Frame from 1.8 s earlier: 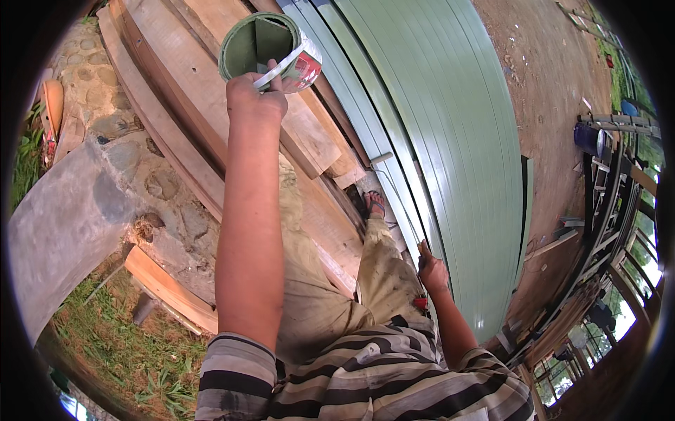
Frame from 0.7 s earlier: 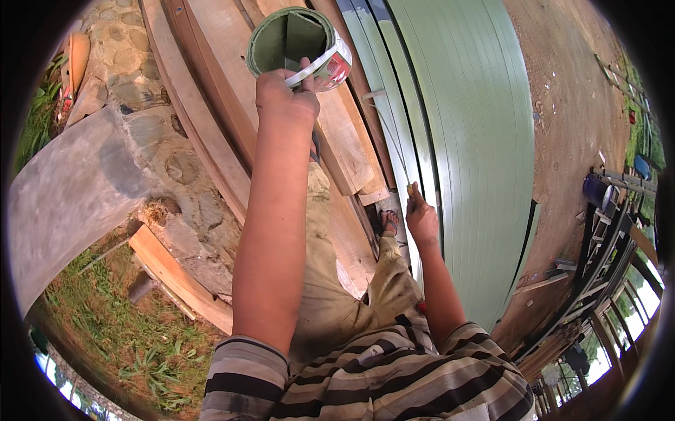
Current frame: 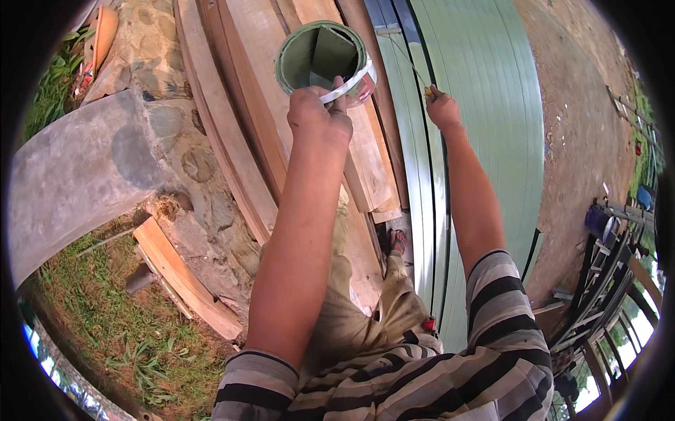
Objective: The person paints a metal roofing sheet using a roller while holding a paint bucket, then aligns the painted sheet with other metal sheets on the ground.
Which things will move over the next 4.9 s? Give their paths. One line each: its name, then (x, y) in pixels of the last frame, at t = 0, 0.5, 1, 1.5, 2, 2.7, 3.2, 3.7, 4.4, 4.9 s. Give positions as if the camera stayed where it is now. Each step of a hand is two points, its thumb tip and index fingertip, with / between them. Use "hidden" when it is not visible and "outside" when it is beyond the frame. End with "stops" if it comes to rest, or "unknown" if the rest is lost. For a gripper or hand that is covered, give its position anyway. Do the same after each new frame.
open can of green paint: (325, 65) (365, 79) (393, 100) (389, 91) (395, 94) (388, 95) (372, 84) (369, 73) (351, 67) (328, 57)
small paint roller with yellow handle: (411, 64) (435, 193) (437, 287) (450, 279) (451, 297) (467, 210) (454, 280) (462, 216) (465, 196) (458, 116)
left hand: (323, 93)/(325, 93) (351, 104)/(350, 101) (370, 111)/(370, 112) (368, 103)/(366, 104) (375, 107)/(373, 106) (365, 107)/(367, 105) (360, 107)/(357, 104) (357, 97)/(355, 95) (340, 95)/(335, 89) (322, 88)/(323, 91)
right hand: (429, 95)/(431, 86) (441, 245)/(447, 230) (439, 332)/(444, 320) (451, 326)/(456, 314) (456, 335)/(461, 324) (474, 261)/(479, 247) (466, 321)/(470, 309) (475, 263)/(479, 249) (486, 245)/(489, 231) (490, 160)/(490, 146)

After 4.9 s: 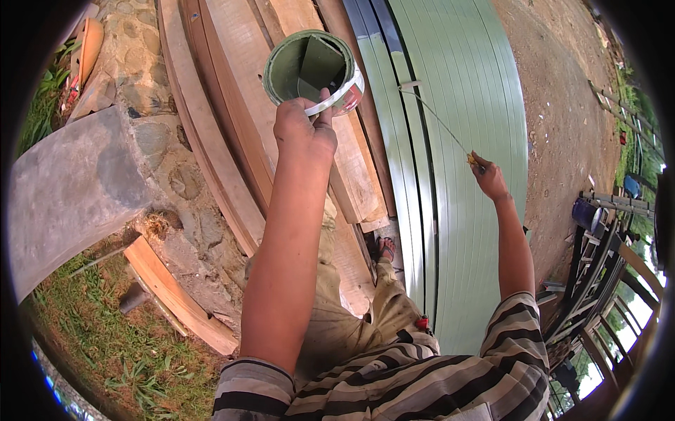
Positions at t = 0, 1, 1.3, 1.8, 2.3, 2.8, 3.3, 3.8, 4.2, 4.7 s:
open can of green paint: (313, 74) (322, 83) (343, 94) (330, 93) (317, 79) (317, 71) (308, 80) (304, 84) (306, 84) (310, 84)
small paint roller with yellow handle: (441, 123) (420, 60) (435, 100) (447, 187) (406, 110) (402, 79) (387, 55) (384, 50) (394, 76) (401, 71)
left hand: (309, 105)/(309, 107) (324, 112)/(326, 109) (342, 120)/(341, 114) (334, 124)/(325, 115) (318, 112)/(321, 110) (315, 104)/(319, 105) (311, 111)/(311, 107) (306, 116)/(311, 113) (309, 117)/(313, 113) (317, 115)/(316, 111)
right hand: (474, 164)/(474, 151) (446, 87)/(447, 80) (463, 134)/(464, 124) (472, 234)/(474, 217) (433, 151)/(435, 139) (428, 108)/(430, 100) (408, 79)/(410, 75) (402, 73)/(406, 69) (415, 109)/(417, 99) (421, 101)/(425, 91)

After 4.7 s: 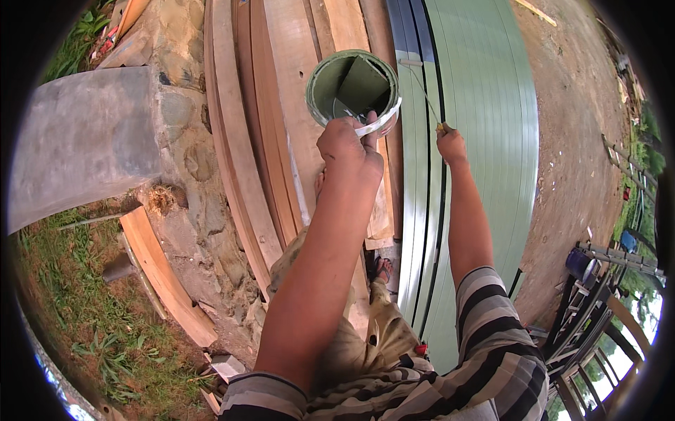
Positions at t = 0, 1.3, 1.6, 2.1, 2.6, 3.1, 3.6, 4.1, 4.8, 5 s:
open can of green paint: (353, 92) (364, 136) (332, 127) (327, 101) (329, 98) (379, 129) (376, 173) (221, 313) (252, 359) (246, 360)
small paint roller with yellow handle: (426, 97) (423, 260) (428, 189) (420, 76) (410, 136) (417, 251) (423, 321) (427, 277) (418, 323) (420, 319)
left hand: (356, 123)/(354, 119) (356, 157)/(353, 144) (326, 153)/(326, 141) (334, 131)/(334, 126) (334, 125)/(334, 121) (375, 152)/(366, 141) (338, 216)/(348, 196) (219, 347)/(216, 325) (253, 375)/(253, 366) (250, 373)/(249, 363)
right hand: (441, 129)/(445, 120) (432, 306)/(437, 293) (441, 233)/(444, 221) (437, 101)/(439, 96) (425, 179)/(429, 166) (423, 298)/(427, 284) (426, 356)/(430, 345) (424, 311)/(430, 297) (416, 356)/(421, 343) (418, 350)/(422, 339)

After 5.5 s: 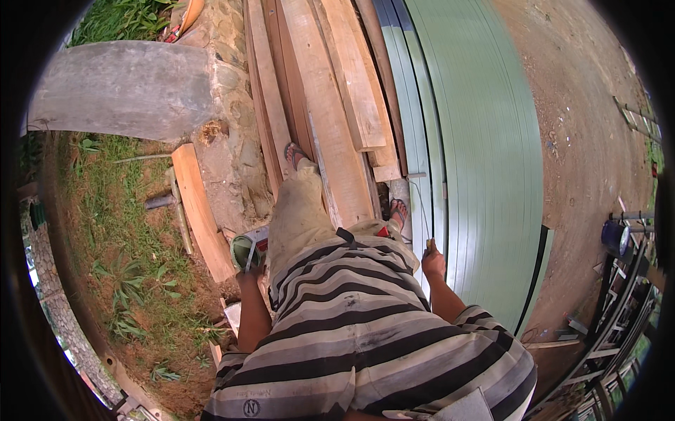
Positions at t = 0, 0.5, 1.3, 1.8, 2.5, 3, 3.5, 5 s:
open can of green paint: (251, 248) (265, 272) (274, 274) (239, 208) (287, 180) (304, 168) (284, 145) (187, 162)
small paint roller with yellow handle: (423, 210) (422, 193) (381, 94) (279, 157) (253, 193) (254, 176) (193, 134) (102, 159)
left hand: (243, 270)/(246, 263) (261, 292)/(263, 283) (275, 283)/(275, 281) (250, 230)/(242, 224) (290, 208)/(275, 196) (304, 198)/(290, 182) (279, 170)/(275, 159) (186, 181)/(187, 169)
right hand: (426, 250)/(432, 238) (432, 228)/(437, 217) (420, 163)/(425, 144) (396, 131)/(361, 112) (310, 125)/(263, 126) (263, 116)/(268, 121) (196, 110)/(191, 116) (112, 164)/(94, 149)

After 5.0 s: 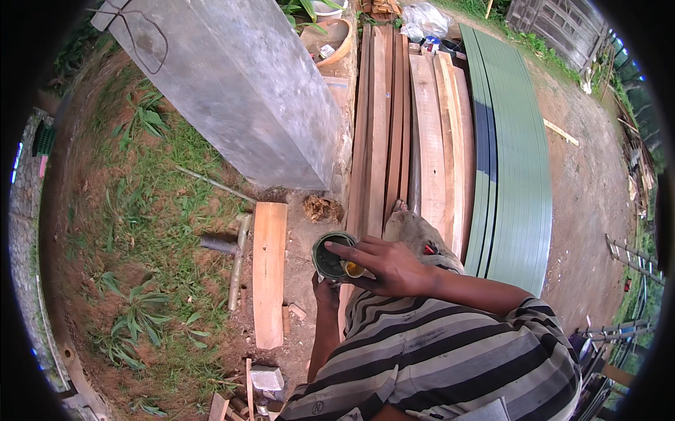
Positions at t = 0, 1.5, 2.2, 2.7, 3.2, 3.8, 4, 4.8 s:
open can of green paint: (334, 256) (361, 111) (379, 86) (402, 80) (411, 84) (414, 90) (408, 92) (425, 71)
small paint roller with yellow handle: (348, 267) (416, 40) (408, 37) (428, 32) (442, 40) (450, 45) (452, 35) (462, 31)
left hand: (333, 278)/(328, 261) (344, 119)/(340, 113) (365, 91)/(360, 85) (386, 81)/(386, 76) (394, 81)/(397, 77) (397, 85)/(402, 83) (391, 86)/(395, 85) (412, 70)/(413, 68)
right hand: (360, 281)/(332, 241) (417, 48)/(416, 36) (429, 44)/(429, 46) (442, 39)/(442, 42) (453, 47)/(453, 50) (461, 53)/(461, 56) (466, 43)/(466, 47) (491, 41)/(490, 41)

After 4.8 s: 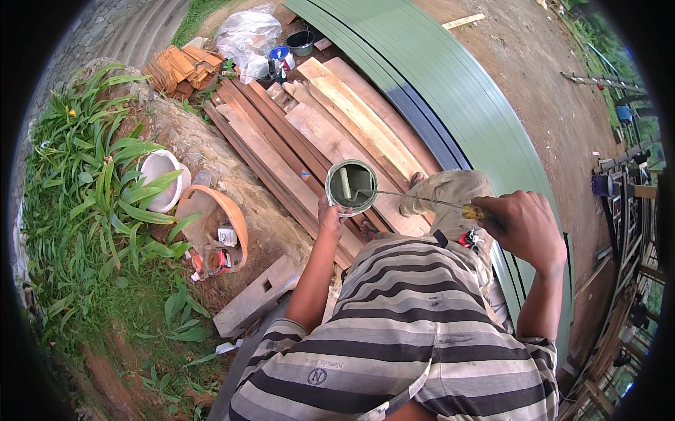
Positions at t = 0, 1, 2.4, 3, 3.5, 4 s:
open can of green paint: (351, 186) (328, 213) (366, 234) (365, 243) (361, 247) (360, 247)
small paint roller with yellow handle: (413, 197) (386, 218) (461, 166) (412, 99) (450, 148) (485, 200)
left hand: (341, 209)/(334, 192) (321, 234)/(315, 223) (359, 259)/(349, 250) (366, 269)/(356, 262) (361, 275)/(354, 268) (357, 274)/(351, 266)
right hand: (490, 222)/(483, 209) (464, 229)/(454, 217) (489, 191)/(488, 185) (434, 112)/(436, 109) (480, 168)/(480, 162) (513, 218)/(513, 212)

